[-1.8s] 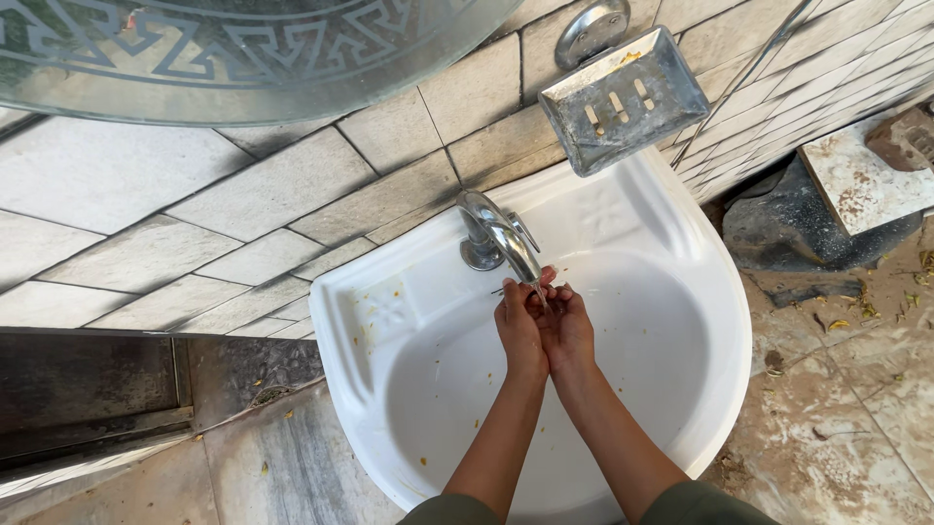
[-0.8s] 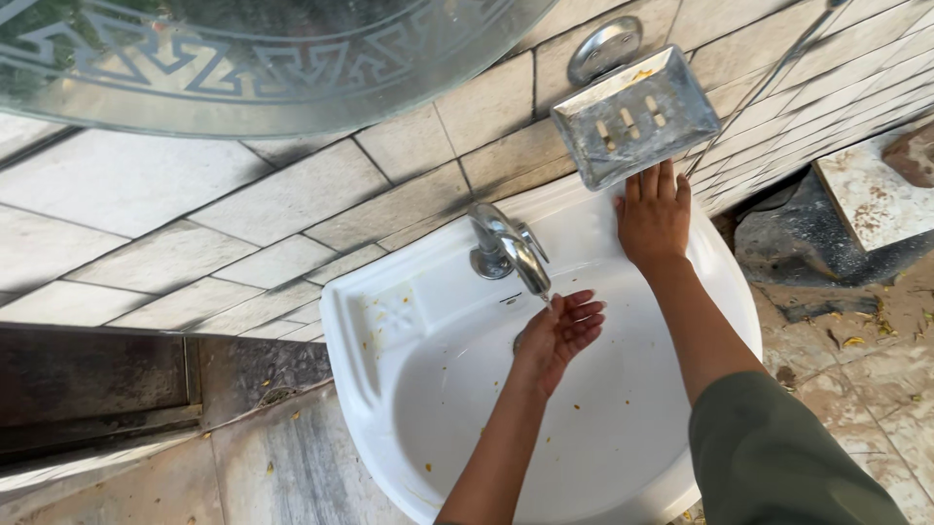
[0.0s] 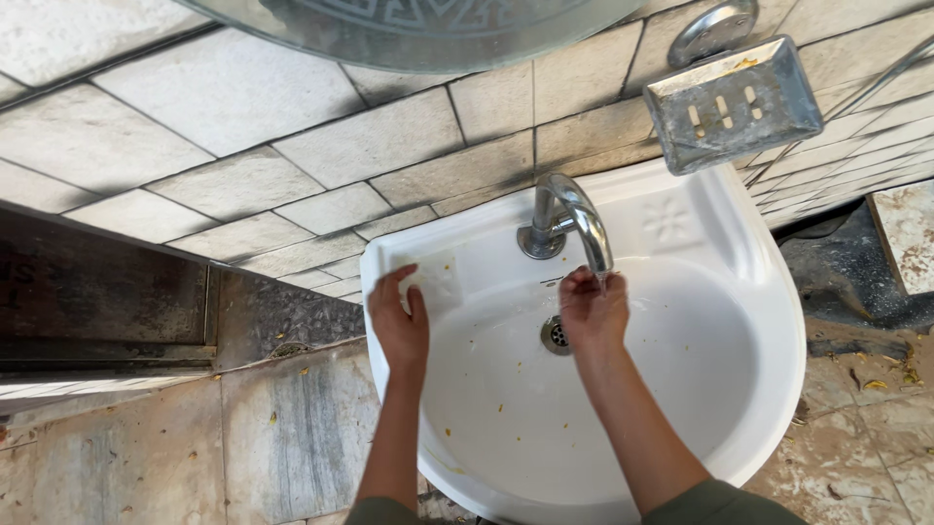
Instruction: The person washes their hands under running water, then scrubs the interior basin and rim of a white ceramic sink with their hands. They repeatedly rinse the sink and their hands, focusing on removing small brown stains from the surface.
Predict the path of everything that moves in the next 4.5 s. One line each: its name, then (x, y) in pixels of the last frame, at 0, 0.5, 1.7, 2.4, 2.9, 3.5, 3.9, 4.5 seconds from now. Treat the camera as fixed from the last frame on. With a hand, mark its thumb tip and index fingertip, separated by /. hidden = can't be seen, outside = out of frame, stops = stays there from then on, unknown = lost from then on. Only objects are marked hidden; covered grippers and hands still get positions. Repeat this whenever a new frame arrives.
left hand: (410, 288)/(412, 270) (386, 281)/(363, 257) (380, 282)/(367, 259) stops
right hand: (607, 273)/(599, 276) (597, 223)/(594, 224) (601, 303)/(573, 254) (552, 314)/(558, 252) (556, 325)/(569, 249) (569, 317)/(571, 245) (535, 310)/(524, 240) (481, 314)/(447, 267)

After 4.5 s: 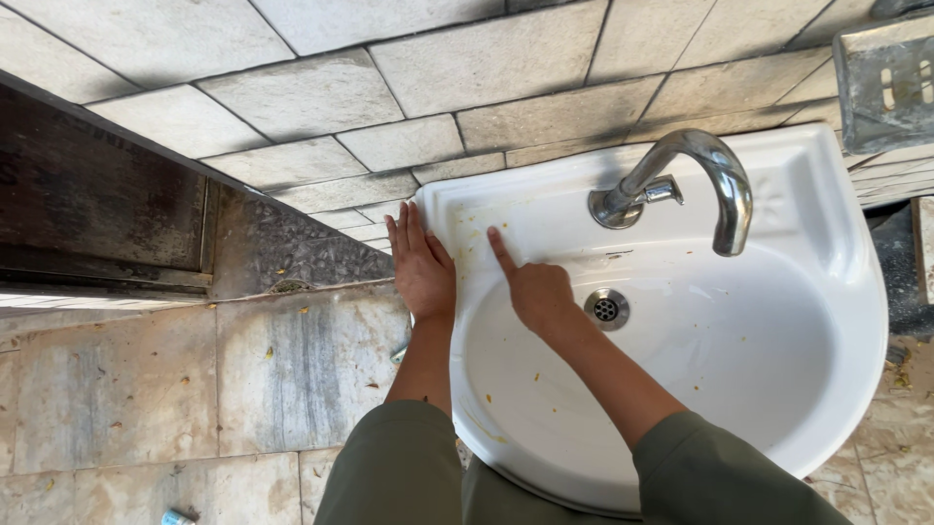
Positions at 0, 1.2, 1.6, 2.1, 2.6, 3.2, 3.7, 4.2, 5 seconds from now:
right hand: (530, 285)/(499, 229) (473, 320)/(450, 258) (488, 321)/(462, 272) (481, 312)/(461, 263) (478, 314)/(464, 265) (510, 272)/(506, 223) (511, 252)/(503, 209) (556, 207)/(496, 195) (494, 257)/(460, 214)

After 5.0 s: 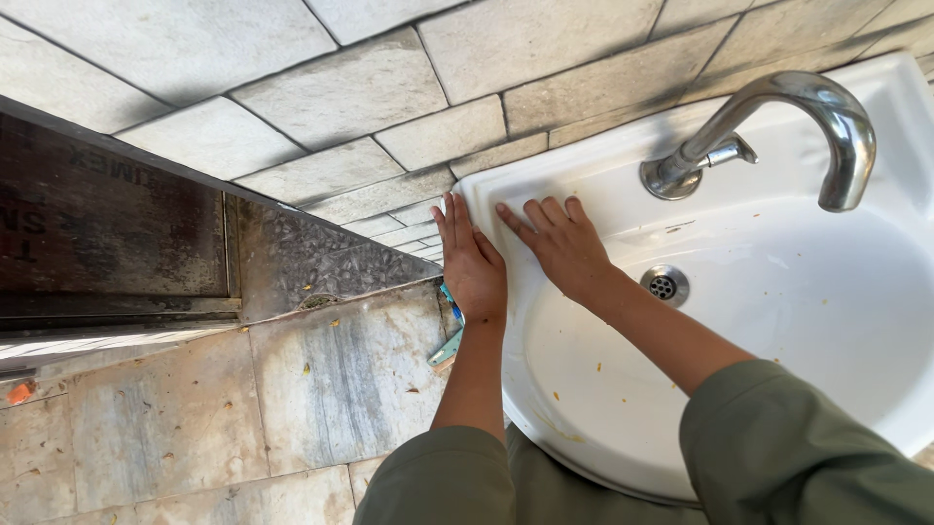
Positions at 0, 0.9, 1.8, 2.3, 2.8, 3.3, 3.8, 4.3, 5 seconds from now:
right hand: (544, 245)/(503, 205) (580, 227)/(592, 170) (547, 170)/(558, 182) (596, 152)/(611, 161) (498, 203)/(502, 215) (544, 300)/(509, 236) (619, 249)/(594, 176) (600, 264)/(557, 200) (584, 260)/(552, 194)

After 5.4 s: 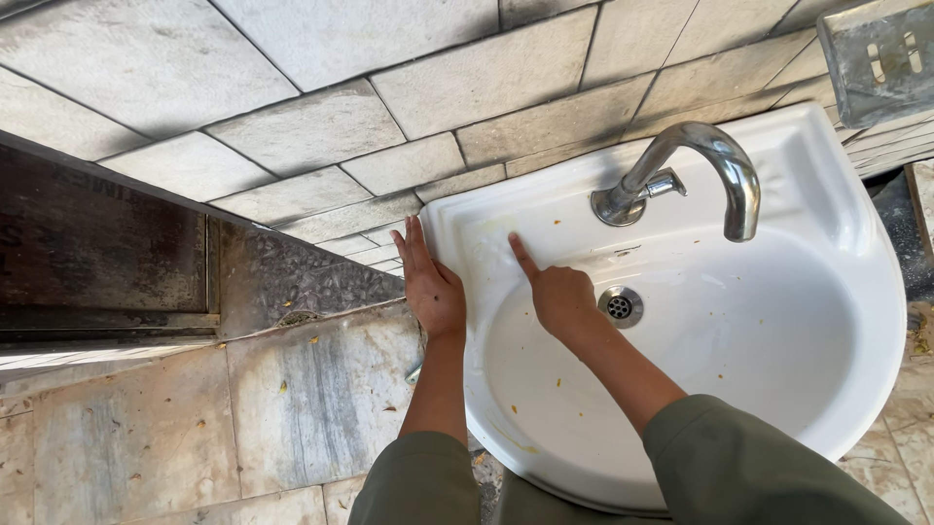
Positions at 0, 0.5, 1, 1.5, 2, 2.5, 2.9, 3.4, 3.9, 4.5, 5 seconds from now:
left hand: (426, 261)/(414, 217) (426, 261)/(412, 218) (423, 259)/(411, 215) (416, 258)/(404, 214) (414, 262)/(402, 216) (457, 259)/(443, 213) (711, 261)/(711, 270) (653, 249)/(668, 255) (560, 229)/(574, 221) (441, 249)/(424, 224) (439, 249)/(430, 241)
right hand: (552, 291)/(516, 228) (526, 296)/(483, 238) (541, 318)/(498, 258) (552, 315)/(510, 258) (684, 200)/(712, 156) (685, 225)/(662, 224) (696, 273)/(687, 260) (682, 282)/(670, 275) (658, 242)/(647, 235) (688, 274)/(693, 275) (543, 210)/(528, 213)

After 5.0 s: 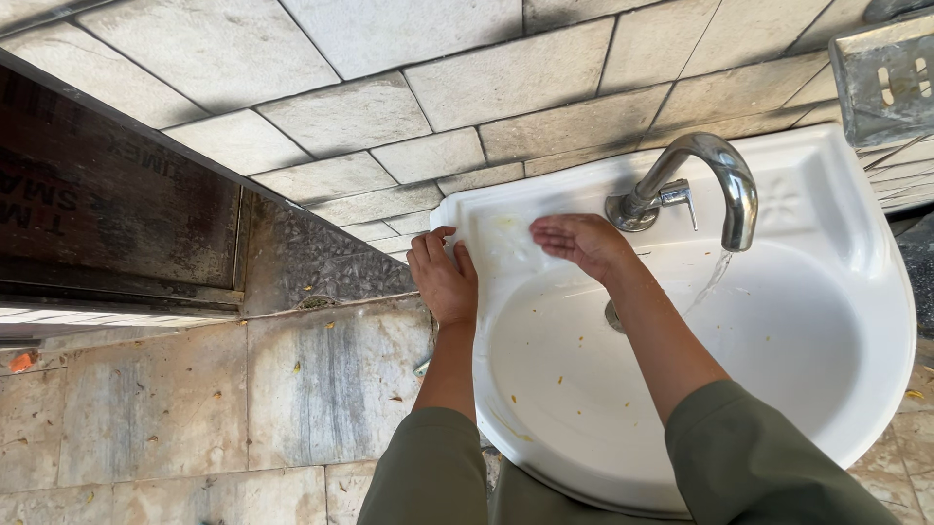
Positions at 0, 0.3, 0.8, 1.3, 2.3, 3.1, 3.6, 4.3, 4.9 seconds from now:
left hand: (459, 242)/(451, 234) (461, 243)/(454, 236) (459, 243)/(452, 237) (463, 243)/(455, 238) (463, 238)/(456, 232) (468, 245)/(467, 212) (478, 248)/(479, 205) (495, 245)/(476, 199) (497, 245)/(477, 196)
right hand: (562, 216)/(548, 218) (666, 258)/(664, 258) (686, 235)/(684, 239) (560, 243)/(533, 219) (563, 328)/(549, 286) (598, 217)/(585, 218) (695, 284)/(694, 285) (697, 270)/(673, 253) (670, 287)/(693, 235)

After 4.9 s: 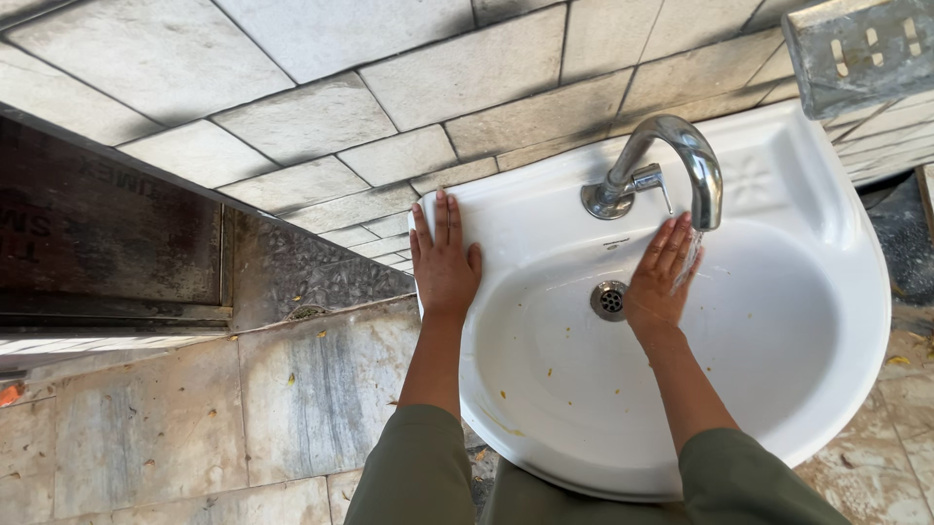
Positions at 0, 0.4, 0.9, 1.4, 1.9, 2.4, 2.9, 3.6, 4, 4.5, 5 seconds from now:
right hand: (646, 272)/(663, 219) (603, 289)/(606, 234) (542, 285)/(590, 248) (564, 270)/(612, 249) (627, 235)/(640, 216) (626, 262)/(649, 246) (586, 270)/(605, 241) (625, 279)/(653, 246) (619, 253)/(643, 230) (721, 206)/(688, 218) (658, 229)/(641, 235)

